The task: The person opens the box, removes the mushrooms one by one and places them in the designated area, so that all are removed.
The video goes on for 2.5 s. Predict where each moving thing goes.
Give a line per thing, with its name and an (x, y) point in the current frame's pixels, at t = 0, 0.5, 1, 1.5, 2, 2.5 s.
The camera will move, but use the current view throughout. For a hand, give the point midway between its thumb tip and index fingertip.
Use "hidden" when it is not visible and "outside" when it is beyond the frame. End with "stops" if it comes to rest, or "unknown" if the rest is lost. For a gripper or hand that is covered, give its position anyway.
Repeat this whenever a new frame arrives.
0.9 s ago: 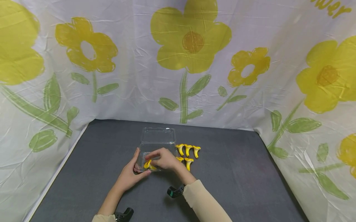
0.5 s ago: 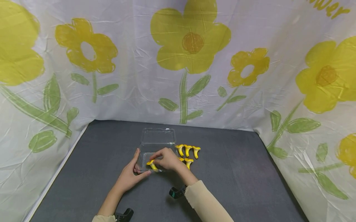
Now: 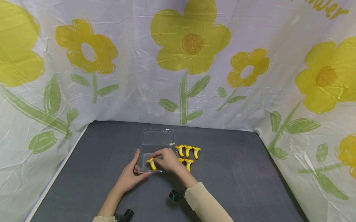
yellow chanterelle mushroom: (152, 163) (157, 161) (164, 158) (181, 155) (196, 159) (198, 166)
right hand: (149, 159) (155, 154) (163, 153) (180, 151) (195, 154) (196, 161)

